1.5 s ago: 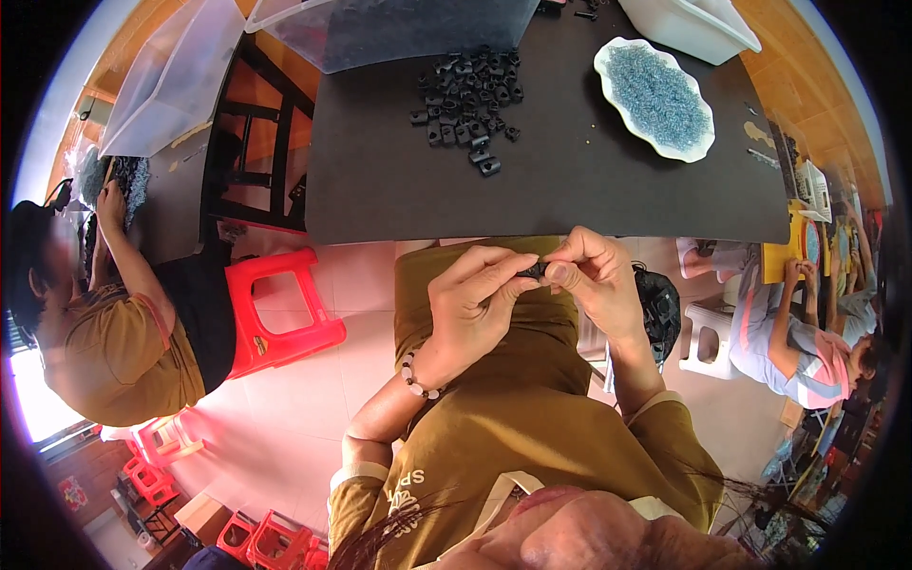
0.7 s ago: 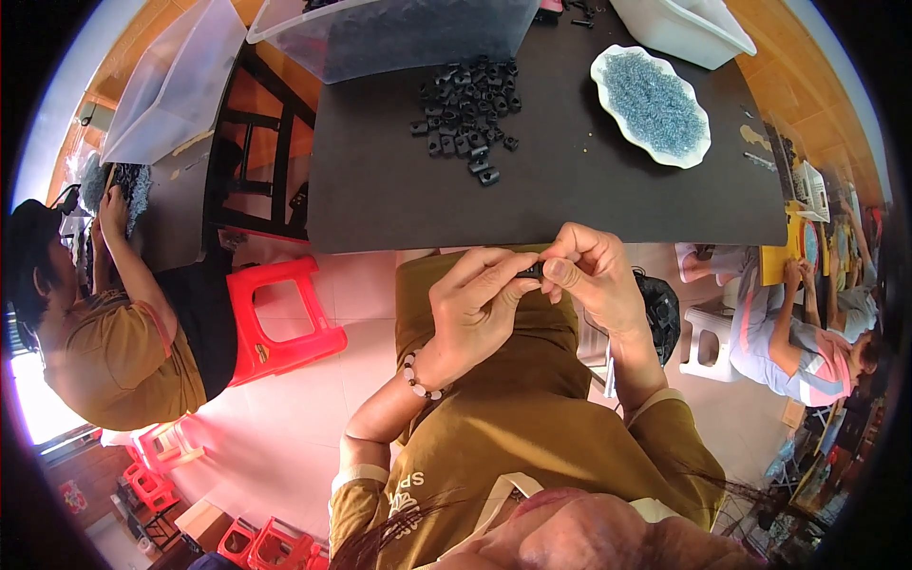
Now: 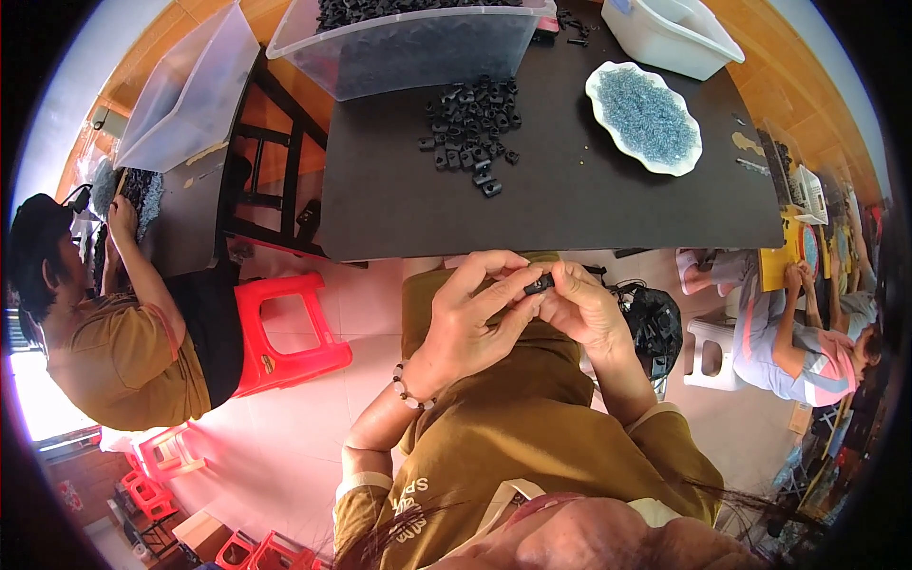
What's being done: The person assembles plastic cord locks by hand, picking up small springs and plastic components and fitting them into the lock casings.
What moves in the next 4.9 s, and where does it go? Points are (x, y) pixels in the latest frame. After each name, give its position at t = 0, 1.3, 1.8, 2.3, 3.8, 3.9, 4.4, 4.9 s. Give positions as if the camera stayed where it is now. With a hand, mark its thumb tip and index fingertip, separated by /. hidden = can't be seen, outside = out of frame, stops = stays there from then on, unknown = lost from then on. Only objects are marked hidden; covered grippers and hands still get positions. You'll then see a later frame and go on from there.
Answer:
black plastic cord lock: (539, 285) (525, 256) (585, 185) hidden hidden hidden hidden hidden
black cord lock casing: hidden hidden hidden hidden (515, 241) (517, 238) (527, 230) (485, 209)
left hand: (532, 299)/(537, 269) (519, 266)/(519, 245) (529, 244)/(528, 224) (523, 233)/(523, 220) (525, 247)/(523, 212) (523, 246)/(524, 213) (524, 236)/(524, 206) (492, 220)/(485, 192)
right hand: (566, 263)/(517, 274) (542, 263)/(538, 261) (586, 187)/(598, 197) (604, 54)/(595, 58) (528, 228)/(517, 210) (531, 228)/(519, 212) (536, 218)/(523, 210) (644, 150)/(638, 152)

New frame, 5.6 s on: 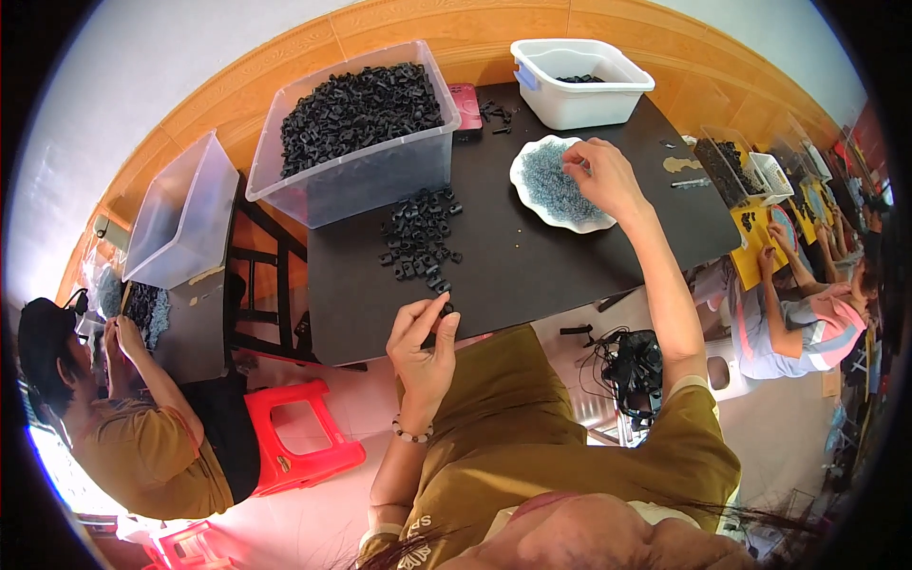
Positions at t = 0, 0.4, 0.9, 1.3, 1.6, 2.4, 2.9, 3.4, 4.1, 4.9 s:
black cord lock casing: (446, 308) (446, 310) (446, 312) (451, 318) (452, 330) (461, 335) (442, 332) (432, 335) (448, 337) (463, 345)
small metal spring: hidden hidden hidden (503, 268) (469, 314) (452, 324) (442, 330) (433, 332) (450, 335) hidden
black cord lock plunger: (456, 256) (456, 256) (456, 256) (456, 256) (456, 256) (456, 256) (455, 256) (460, 265) (478, 303) (480, 337)
left hand: (455, 315)/(444, 295) (457, 317)/(445, 298) (454, 319)/(443, 298) (447, 325)/(456, 302) (445, 337)/(461, 314) (459, 343)/(462, 322) (441, 342)/(444, 318) (435, 346)/(435, 324) (455, 347)/(451, 325) (473, 353)/(461, 329)
right hand: (572, 166)/(571, 161) (573, 162)/(577, 162) (579, 168)/(580, 168) (518, 261)/(517, 262) (484, 306)/(483, 303) (479, 338)/(461, 322) (466, 255)/(467, 244) (464, 263)/(466, 259) (485, 303)/(476, 296) (489, 328)/(483, 324)

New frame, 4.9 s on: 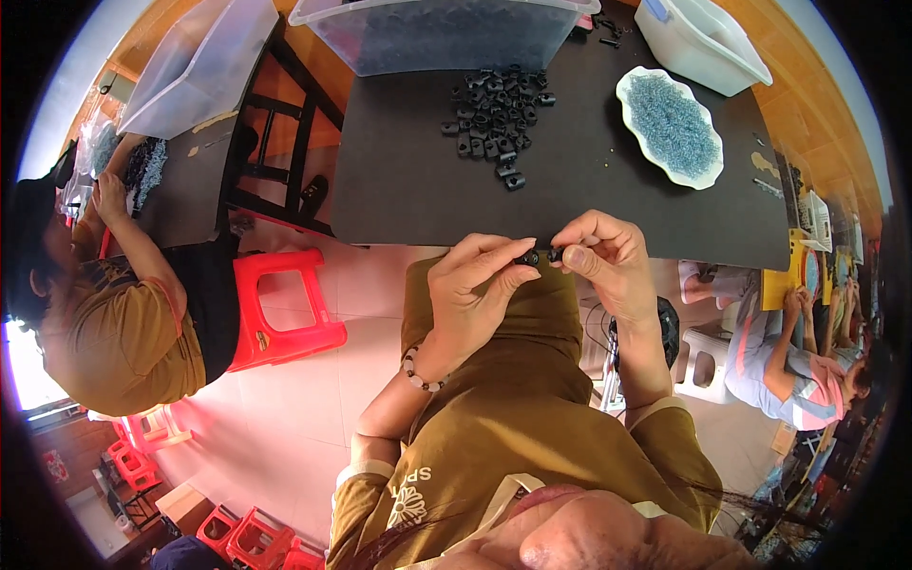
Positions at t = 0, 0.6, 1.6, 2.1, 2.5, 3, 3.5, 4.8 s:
black cord lock casing: (527, 258) (534, 266) (537, 277) (543, 276) (546, 283) (540, 254) (716, 12) hidden
black cord lock plunger: (554, 255) (547, 265) (551, 271) (553, 274) (553, 281) (550, 250) hidden hidden
black cord lock casing: (514, 181) (514, 181) (514, 181) (514, 181) (514, 181) (514, 181) (514, 181) (533, 190)
left hand: (534, 271)/(531, 238) (538, 279)/(538, 246) (531, 287)/(534, 260) (541, 288)/(544, 258) (539, 293)/(544, 270) (533, 266)/(535, 244) (490, 202)/(496, 176) (518, 213)/(523, 186)
right hand: (567, 248)/(558, 240) (553, 265)/(553, 260) (549, 276)/(554, 274) (571, 257)/(524, 269) (568, 266)/(521, 273) (553, 259)/(548, 256) (725, 22)/(720, 27) (552, 191)/(536, 173)

